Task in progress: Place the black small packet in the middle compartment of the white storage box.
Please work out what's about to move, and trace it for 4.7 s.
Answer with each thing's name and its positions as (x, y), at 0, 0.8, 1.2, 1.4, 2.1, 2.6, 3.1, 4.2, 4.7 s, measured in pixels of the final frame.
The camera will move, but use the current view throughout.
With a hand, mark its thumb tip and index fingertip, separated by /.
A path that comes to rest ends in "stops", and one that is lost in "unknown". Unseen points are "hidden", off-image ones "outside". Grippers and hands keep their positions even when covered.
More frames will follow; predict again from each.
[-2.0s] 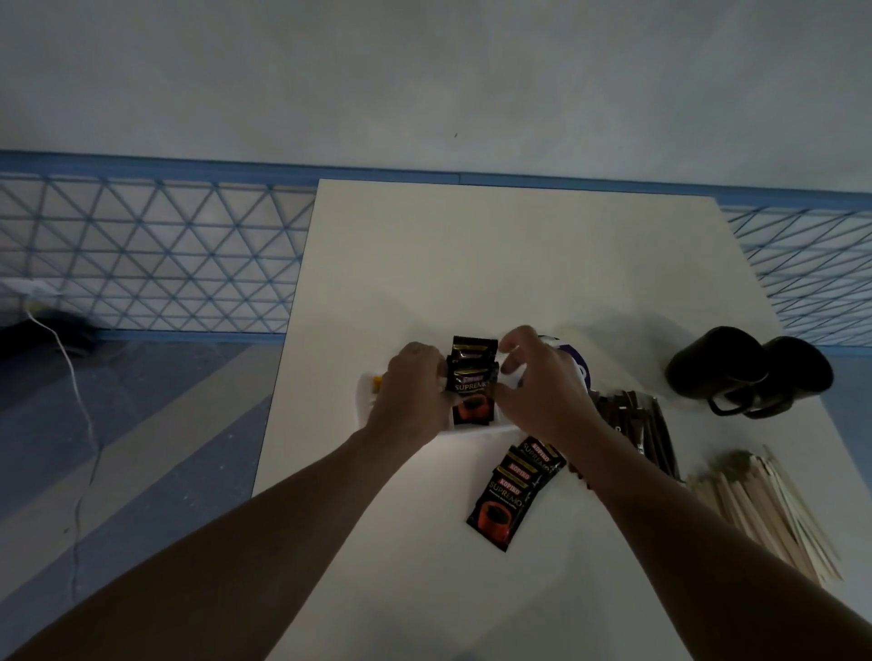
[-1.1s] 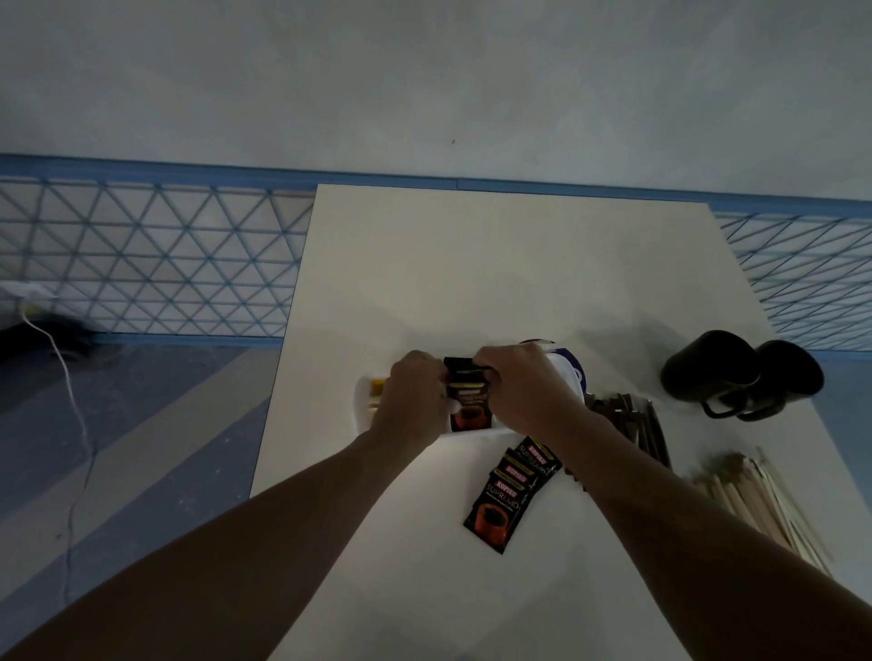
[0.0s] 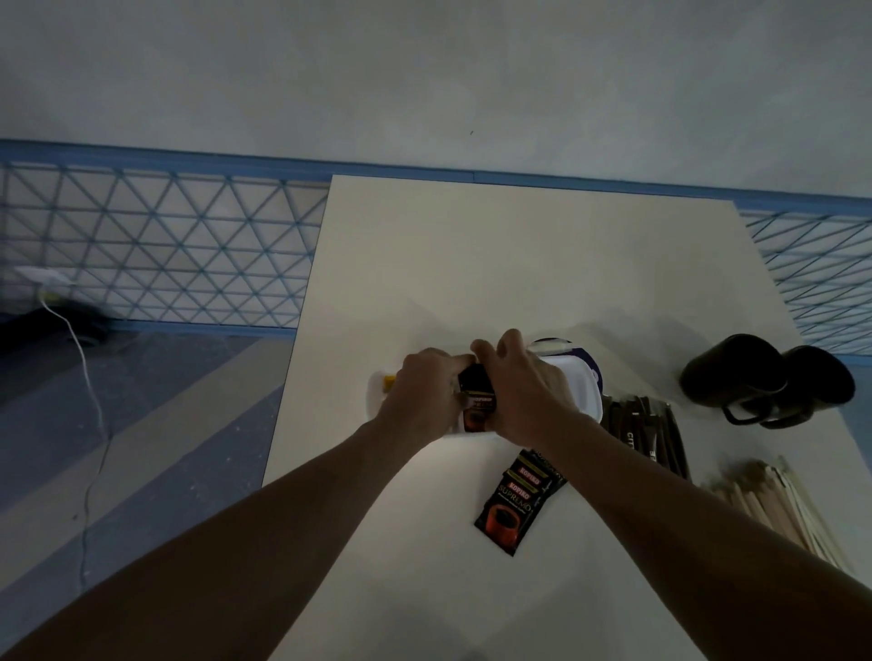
bunch of small black packets: (476, 395) (482, 387) (479, 371) stops
bunch of small black packets: (512, 506) (512, 506) (512, 506) (512, 506) (515, 495) (515, 476) (504, 400) (481, 395) (481, 403)
left hand: (466, 389)/(482, 356) (463, 384)/(467, 336) (519, 413)/(518, 415) (531, 471)/(529, 467) (513, 525)/(502, 471) (514, 491)/(507, 477) (493, 414)/(495, 407) (475, 433)/(437, 348) (475, 433)/(437, 348)
right hand: (479, 417)/(478, 348) (489, 402)/(496, 348) (554, 411)/(552, 403) (568, 465)/(562, 463) (517, 505)/(530, 474) (531, 479)/(525, 480) (528, 420)/(515, 412) (499, 404)/(489, 392) (500, 394)/(486, 392)

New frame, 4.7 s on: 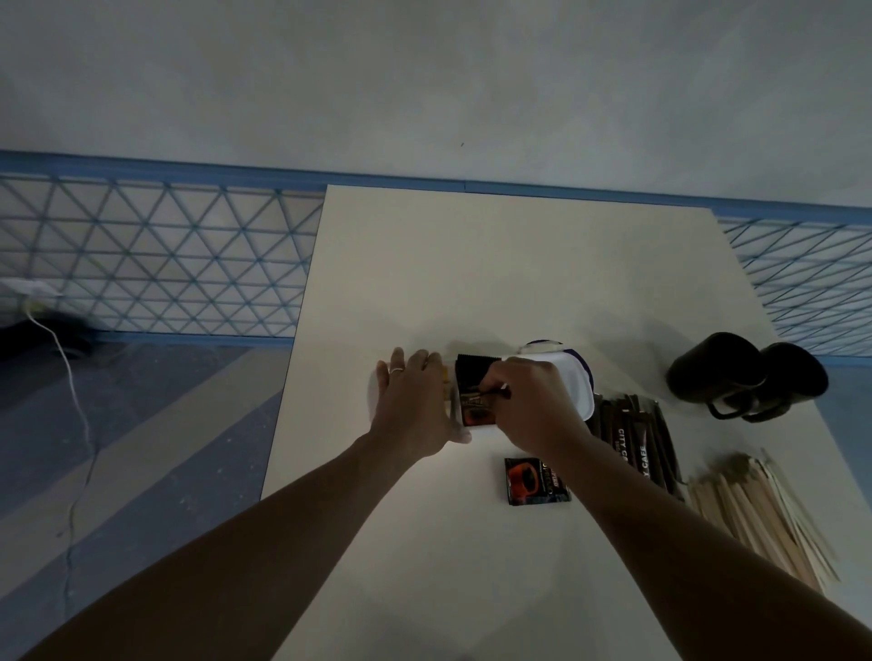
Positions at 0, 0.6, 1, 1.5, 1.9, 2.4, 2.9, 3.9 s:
bunch of small black packets: (534, 481) (534, 481) (534, 481) (534, 481) (534, 481) (542, 486) (547, 482) (493, 383)
left hand: (473, 431)/(435, 350) (475, 433)/(437, 354) (474, 432)/(437, 355) (473, 434)/(438, 356) (491, 411)/(464, 348) (527, 495)/(519, 470) (536, 496)/(522, 492) (476, 393)/(477, 399)
right hand: (497, 393)/(483, 391) (496, 405)/(487, 382) (483, 408)/(482, 351) (483, 406)/(486, 349) (525, 385)/(537, 372) (555, 473)/(574, 481) (536, 485)/(551, 488) (509, 392)/(511, 375)

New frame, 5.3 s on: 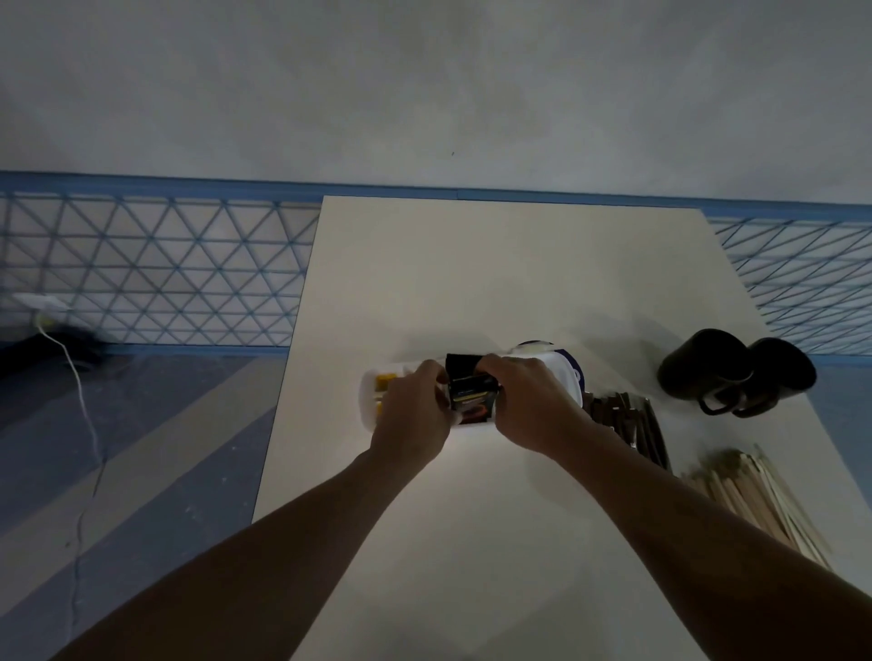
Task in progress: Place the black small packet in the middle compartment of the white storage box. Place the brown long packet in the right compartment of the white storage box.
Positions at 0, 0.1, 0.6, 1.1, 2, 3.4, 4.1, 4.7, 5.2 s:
bunch of long brown packets: hidden hidden hidden hidden hidden (583, 421) (576, 439) (580, 446) (564, 449)
bunch of long brown packets: (660, 451) (660, 451) (660, 451) (660, 451) (660, 451) (647, 429) (651, 441) (673, 444) (653, 437)
left hand: (456, 410)/(446, 378) (458, 409)/(446, 379) (456, 430)/(423, 354) (457, 435)/(425, 357) (470, 408)/(470, 394) (592, 436)/(574, 427) (587, 458)/(565, 436) (577, 463)/(566, 446) (565, 477)/(551, 456)
right hand: (506, 391)/(481, 376) (502, 395)/(477, 368) (487, 395)/(471, 396) (478, 391)/(467, 390) (529, 446)/(524, 429) (647, 443)/(657, 433) (648, 441)/(652, 443) (667, 427)/(658, 428) (657, 459)/(660, 445)

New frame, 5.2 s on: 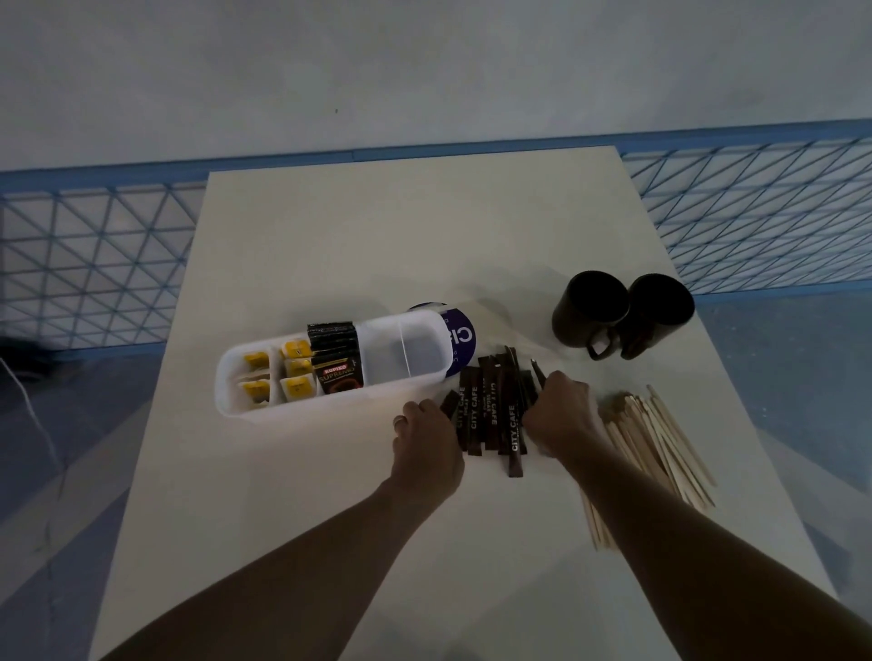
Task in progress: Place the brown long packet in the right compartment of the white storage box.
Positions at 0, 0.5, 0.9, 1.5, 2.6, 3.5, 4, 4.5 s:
bunch of long brown packets: (448, 410) (453, 415) (371, 305) (358, 305) (357, 341) (359, 339) stops
bunch of long brown packets: (537, 388) (519, 366) (438, 320) (398, 292) (377, 338) (382, 340) (386, 335) (386, 335)
left hand: (446, 438)/(435, 419) (457, 423)/(452, 430) (387, 313)/(396, 315) (374, 301)/(372, 296) (321, 298)/(323, 280) (346, 297)/(364, 298) (357, 276)/(369, 279) (470, 392)/(458, 410)
right hand: (539, 410)/(544, 396) (512, 363)/(513, 375) (430, 295)/(417, 305) (385, 297)/(379, 295) (383, 292)/(385, 281) (381, 317)/(371, 299) (428, 311)/(419, 288) (522, 367)/(519, 357)

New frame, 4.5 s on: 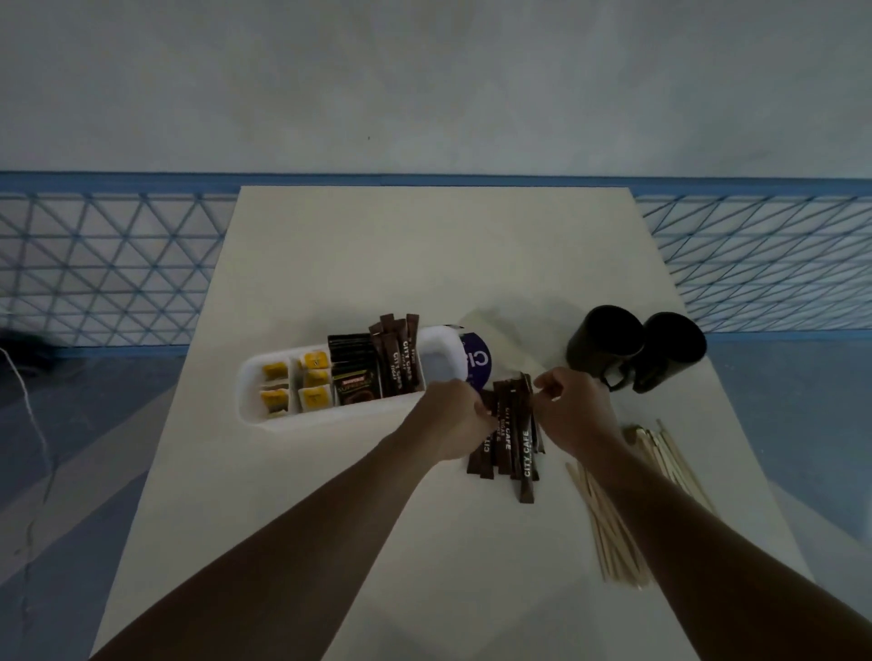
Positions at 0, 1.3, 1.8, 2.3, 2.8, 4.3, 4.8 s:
bunch of long brown packets: (482, 443) (490, 410) (482, 415) (490, 420) (413, 317) (386, 353) (386, 356)
bunch of long brown packets: (526, 450) (540, 420) (538, 421) (544, 406) (466, 332) (406, 351) (402, 351)
left hand: (492, 416)/(478, 433) (492, 420)/(476, 406) (473, 436)/(468, 422) (484, 439)/(476, 430) (417, 330)/(417, 325) (368, 346)/(370, 309) (381, 361)/(370, 339)
right hand: (540, 395)/(537, 385) (529, 416)/(540, 410) (531, 424)/(535, 421) (531, 388)/(535, 400) (456, 317)/(451, 324) (411, 354)/(409, 334) (410, 351)/(423, 305)

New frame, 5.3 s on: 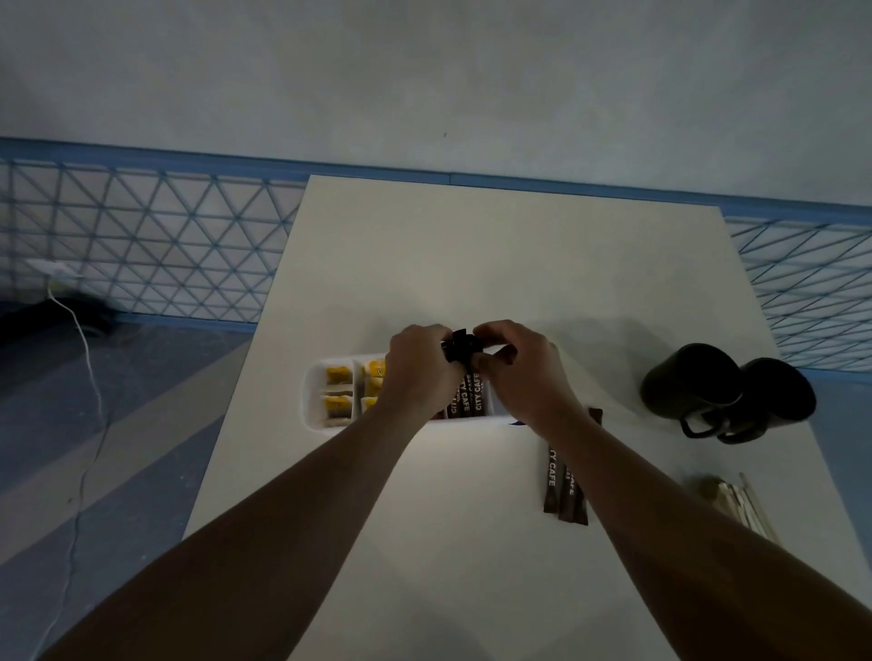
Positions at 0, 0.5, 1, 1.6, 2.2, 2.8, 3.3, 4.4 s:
bunch of long brown packets: (556, 481) (556, 481) (556, 481) (559, 452) (555, 441) (543, 446) (524, 422) (451, 365)
bunch of long brown packets: (576, 495) (576, 495) (576, 495) (606, 471) (603, 484) (615, 487) (571, 482) (486, 366)
left hand: (461, 356)/(458, 347) (460, 350)/(454, 322) (564, 441)/(553, 447) (589, 473)/(551, 447) (552, 471)/(550, 454) (548, 486)/(540, 469) (539, 428)/(543, 429) (463, 372)/(462, 369)
right hand: (479, 357)/(475, 335) (504, 357)/(506, 336) (601, 402)/(597, 393) (590, 458)/(605, 452) (582, 474)/(600, 471) (607, 474)/(620, 468) (553, 457)/(556, 461) (476, 366)/(465, 353)

